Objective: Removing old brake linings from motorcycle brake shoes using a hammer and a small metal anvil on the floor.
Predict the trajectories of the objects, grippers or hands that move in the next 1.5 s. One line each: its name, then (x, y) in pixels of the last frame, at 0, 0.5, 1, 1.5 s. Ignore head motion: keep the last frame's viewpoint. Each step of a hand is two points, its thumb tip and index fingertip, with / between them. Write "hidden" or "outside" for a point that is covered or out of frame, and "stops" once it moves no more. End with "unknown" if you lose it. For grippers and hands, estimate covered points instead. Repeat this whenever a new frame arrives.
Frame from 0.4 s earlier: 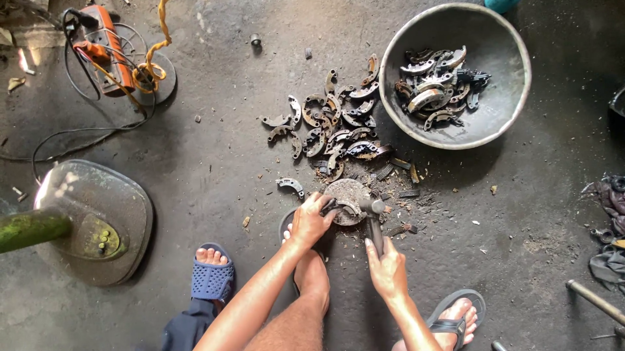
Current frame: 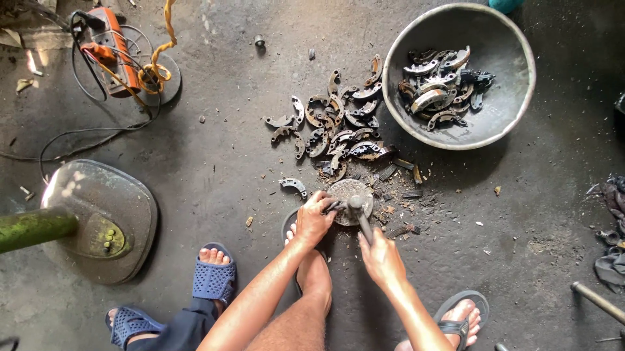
hammer: (363, 220) (380, 217) (426, 256) (432, 245)
curved metal brake shoe: (338, 206) (342, 205) (365, 205) (384, 211)
left hand: (336, 211)/(335, 200) (335, 213)/(337, 200) (357, 209)/(356, 195) (377, 214)/(379, 200)
right hand: (361, 235)/(369, 235) (372, 234)/(380, 236) (414, 265)/(409, 273) (422, 255)/(421, 263)

